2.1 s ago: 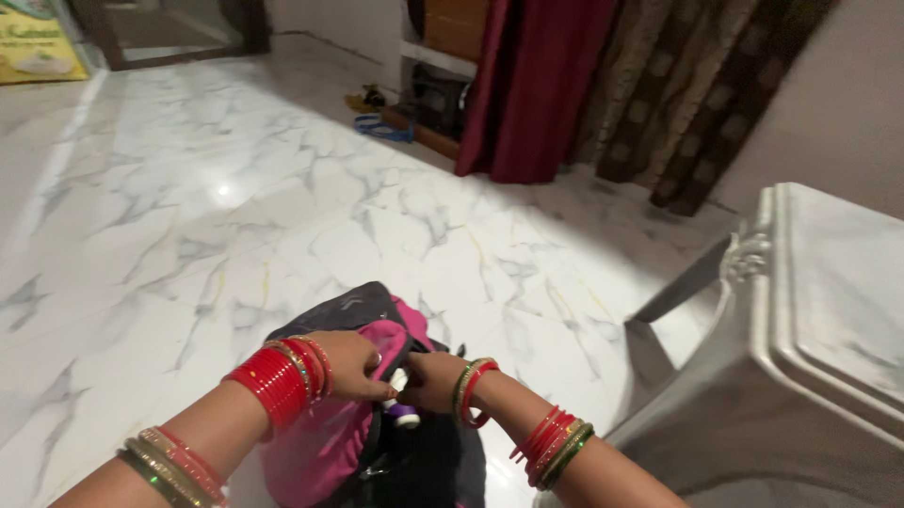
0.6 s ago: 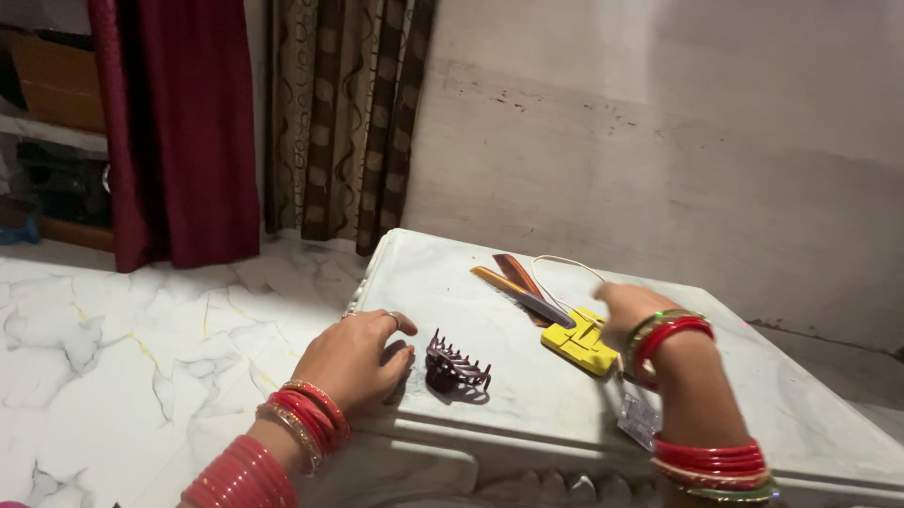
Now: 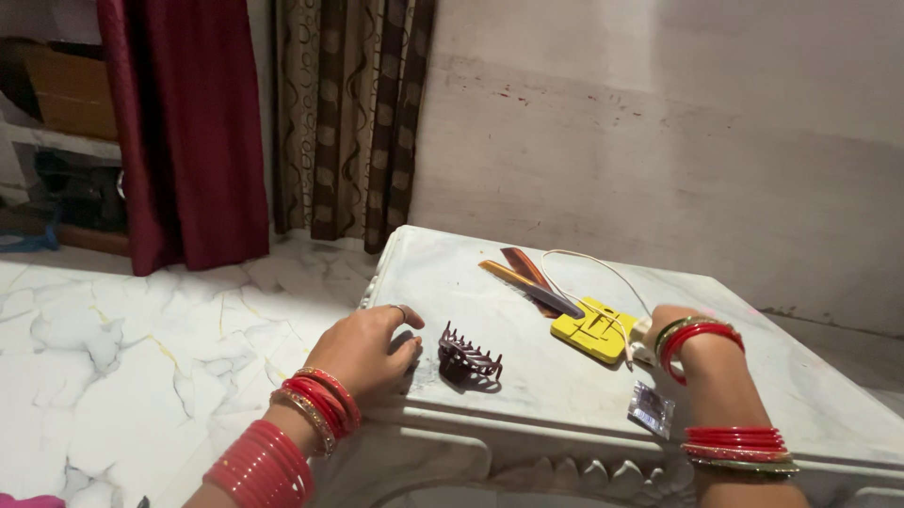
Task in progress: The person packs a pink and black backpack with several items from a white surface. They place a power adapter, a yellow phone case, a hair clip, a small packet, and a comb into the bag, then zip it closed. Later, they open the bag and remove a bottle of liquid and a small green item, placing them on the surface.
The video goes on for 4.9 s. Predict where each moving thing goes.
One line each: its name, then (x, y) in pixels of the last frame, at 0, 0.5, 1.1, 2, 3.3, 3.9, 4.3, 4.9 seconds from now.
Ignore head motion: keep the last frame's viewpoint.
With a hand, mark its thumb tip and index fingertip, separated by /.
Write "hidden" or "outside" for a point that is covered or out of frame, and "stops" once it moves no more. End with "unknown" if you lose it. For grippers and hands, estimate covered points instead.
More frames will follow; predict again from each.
white power adapter with cable: (643, 339) (453, 146) outside outside outside (97, 295) outside (95, 331)
left hand: (417, 340)/(413, 326) (382, 268)/(346, 182) outside outside/(29, 305) outside (61, 402)/(80, 420) outside (83, 396)/(81, 418)
right hand: (656, 342)/(666, 341) (463, 199)/(474, 132) (25, 297)/outside (126, 264)/(101, 262) (101, 376)/(97, 349) (158, 312)/(179, 295) (76, 420)/(71, 389) (168, 342)/(189, 319)

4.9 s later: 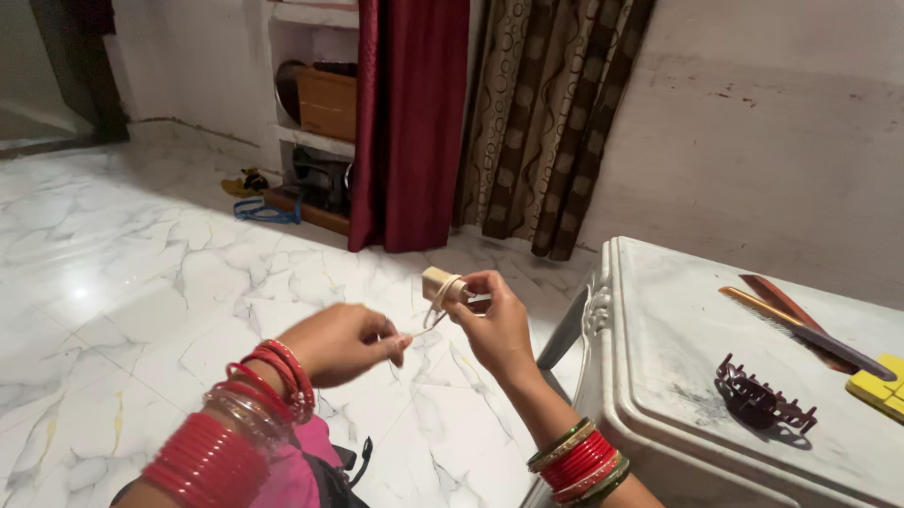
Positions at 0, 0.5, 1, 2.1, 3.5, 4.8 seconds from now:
pink and black backpack: (304, 466) (304, 466) (304, 466) (304, 466) outside outside
white power adapter with cable: (444, 288) (400, 286) (415, 339) (399, 335) (396, 378) (377, 374)
left hand: (405, 339)/(394, 356) (377, 318)/(386, 321) (381, 290)/(373, 295) (391, 299)/(377, 301) outside/(328, 495) (381, 341)/(384, 326)
right hand: (450, 305)/(463, 288) (419, 309)/(418, 284) (429, 347)/(427, 322) (416, 345)/(412, 318) (413, 383)/(403, 366) (391, 382)/(386, 348)

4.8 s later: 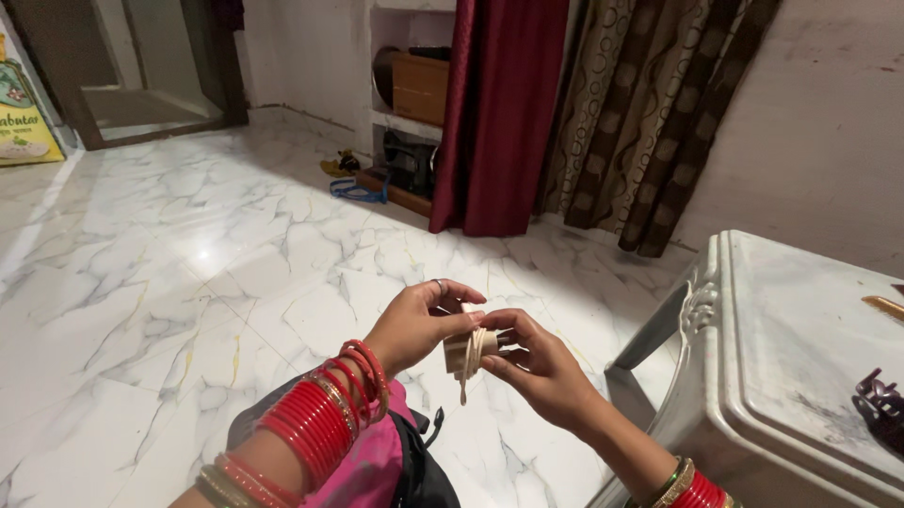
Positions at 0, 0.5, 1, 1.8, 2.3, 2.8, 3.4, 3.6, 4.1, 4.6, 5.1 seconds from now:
pink and black backpack: (374, 459) (374, 459) (374, 459) (372, 461) (328, 485) (336, 467) (331, 471) (336, 472) (328, 491) (349, 484) (361, 412)
white power adapter with cable: (469, 350) (473, 339) (466, 360) (446, 385) (359, 499) (350, 506) hidden hidden hidden hidden hidden
left hand: (476, 318)/(477, 305) (474, 305)/(484, 326) (460, 319)/(479, 369) (361, 442)/(384, 427) (320, 438)/(318, 436) (312, 476)/(315, 471) (320, 477)/(325, 466) (321, 470)/(334, 447) (305, 478)/(339, 422) (380, 435)/(387, 399) (641, 312)/(629, 306)
right hand: (484, 359)/(480, 326) (485, 354)/(478, 310) (469, 371)/(462, 333) (453, 386)/(443, 386) outside/(369, 468) outside/(356, 478) (329, 498)/(335, 496) (332, 498)/(336, 501) outside (438, 494)/(417, 471) (602, 408)/(593, 381)

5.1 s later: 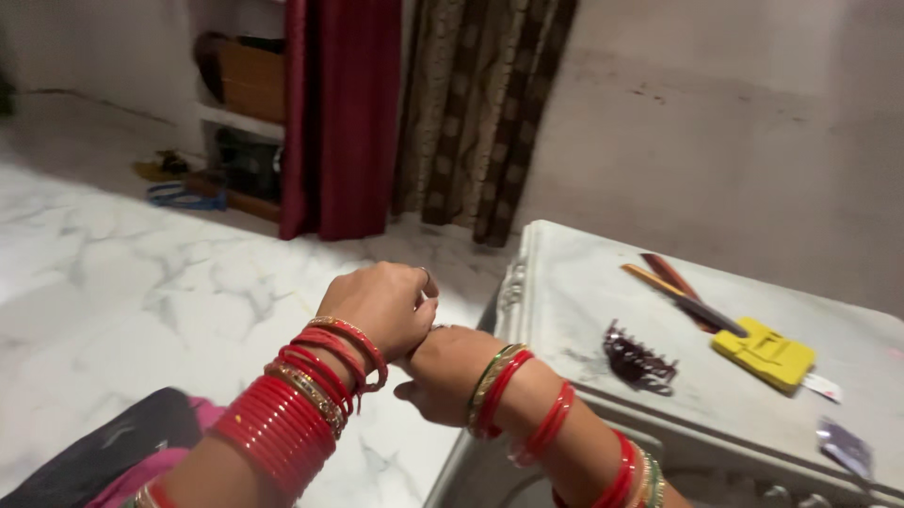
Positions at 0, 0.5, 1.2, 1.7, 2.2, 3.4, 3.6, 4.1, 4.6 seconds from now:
yellow phone case: (766, 353) (766, 353) (766, 353) (766, 353) (766, 353) (746, 326) (769, 286) (647, 143) (348, 222)
purple and amber combs: (685, 299) (685, 299) (685, 299) (694, 285) (719, 261) (716, 263) (722, 244) (534, 146) (320, 266)
dark claw hair clip: (638, 358) (638, 358) (591, 323) (559, 299) hidden (549, 320) stops
left hand: (429, 305)/(424, 301) (644, 276)/(635, 279) (679, 353)/(671, 355) (656, 328)/(636, 320) (668, 305)/(681, 228) (654, 272)/(654, 254) (669, 258)/(667, 239) (550, 185)/(537, 203) (292, 197)/(354, 221)
right hand: (402, 396)/(398, 373) (704, 272)/(694, 260) (735, 351)/(753, 325) (730, 324)/(723, 309) (757, 246)/(738, 239) (753, 349)/(739, 314) (793, 313)/(773, 276) (671, 200)/(664, 135) (357, 302)/(312, 220)

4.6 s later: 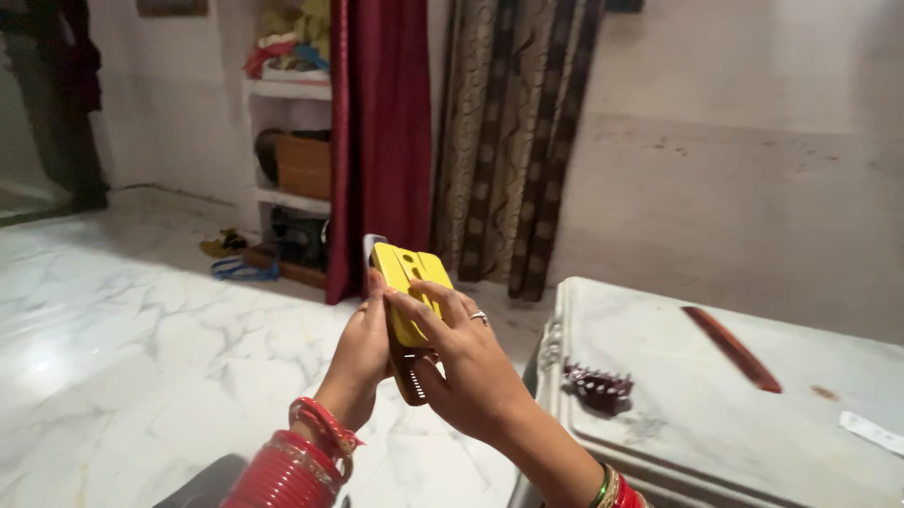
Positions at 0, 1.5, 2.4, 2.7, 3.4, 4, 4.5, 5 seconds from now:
pink and black backpack: (212, 487) outside outside outside outside outside (341, 480) (341, 480)
yellow phone case: (415, 292) (315, 491) outside hidden hidden hidden hidden hidden
purple and amber combs: (393, 332) outside hidden hidden hidden hidden hidden hidden
left hand: (371, 275)/(417, 290) outside/(183, 505) outside outside outside outside (420, 416)/(417, 404) (671, 403)/(673, 399)
right hand: (425, 363)/(390, 294) (357, 481)/(340, 454) outside outside outside outside (433, 439)/(419, 395) (836, 444)/(836, 395)

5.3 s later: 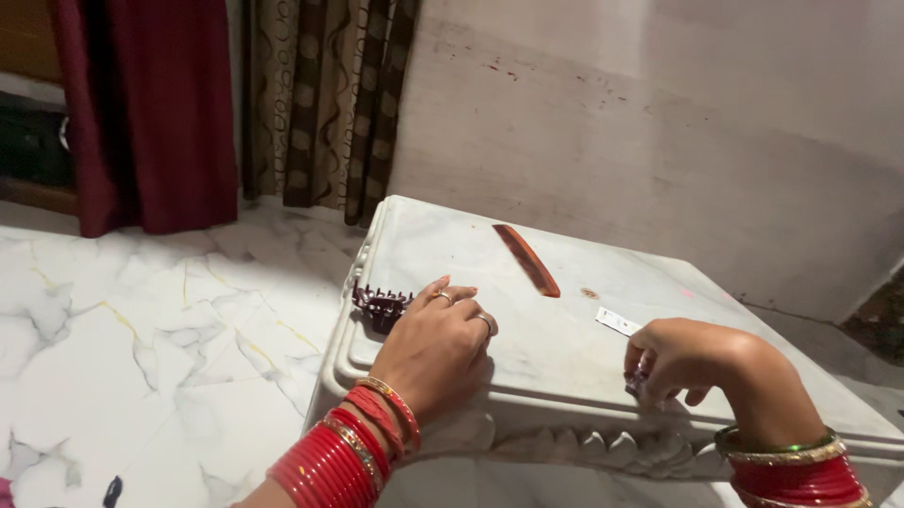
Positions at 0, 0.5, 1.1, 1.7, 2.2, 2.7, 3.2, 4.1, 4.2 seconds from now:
small silvery purple packet: (638, 381) (641, 382) (607, 326) (534, 274) (449, 212) (65, 423) outside outside outside
small white packet: (617, 322) (617, 322) (617, 322) (609, 320) (414, 213) outside outside outside outside
left hand: (478, 346)/(480, 339) (468, 348)/(466, 345) (452, 351)/(452, 347) (386, 315)/(378, 320) (176, 343)/(184, 337) outside outside outside outside
right hand: (651, 404)/(637, 381) (640, 385)/(631, 368) (624, 325)/(623, 318) (620, 329)/(622, 321) (454, 232)/(461, 221) outside/(26, 404) outside outside outside

